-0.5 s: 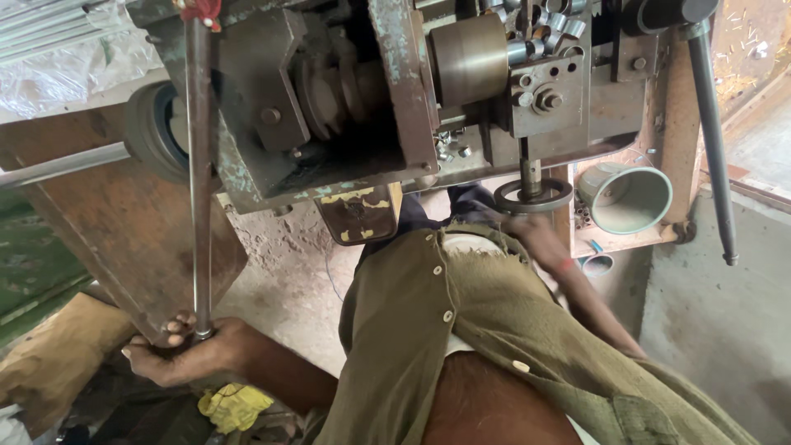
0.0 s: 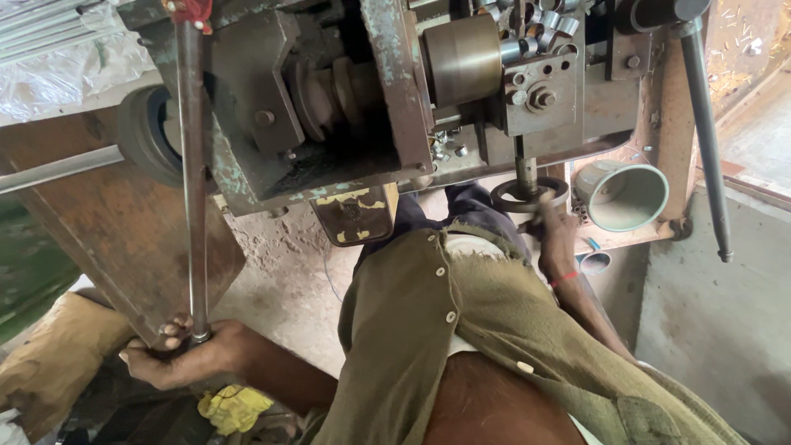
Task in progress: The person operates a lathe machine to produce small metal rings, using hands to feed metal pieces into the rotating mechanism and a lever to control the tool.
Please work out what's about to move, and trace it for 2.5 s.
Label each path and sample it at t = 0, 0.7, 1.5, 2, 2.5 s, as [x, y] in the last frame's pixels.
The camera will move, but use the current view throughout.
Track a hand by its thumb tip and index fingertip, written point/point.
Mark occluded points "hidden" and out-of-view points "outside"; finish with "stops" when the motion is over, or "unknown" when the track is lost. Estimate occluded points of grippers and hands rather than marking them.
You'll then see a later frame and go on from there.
left hand: [147, 348]/[136, 344] [150, 359]/[130, 346] [177, 319]/[143, 351] [150, 345]/[139, 344] [168, 342]/[138, 347]
right hand: [548, 193]/[526, 208] [544, 198]/[537, 203] [532, 200]/[520, 194] [509, 212]/[508, 197] [589, 181]/[552, 180]

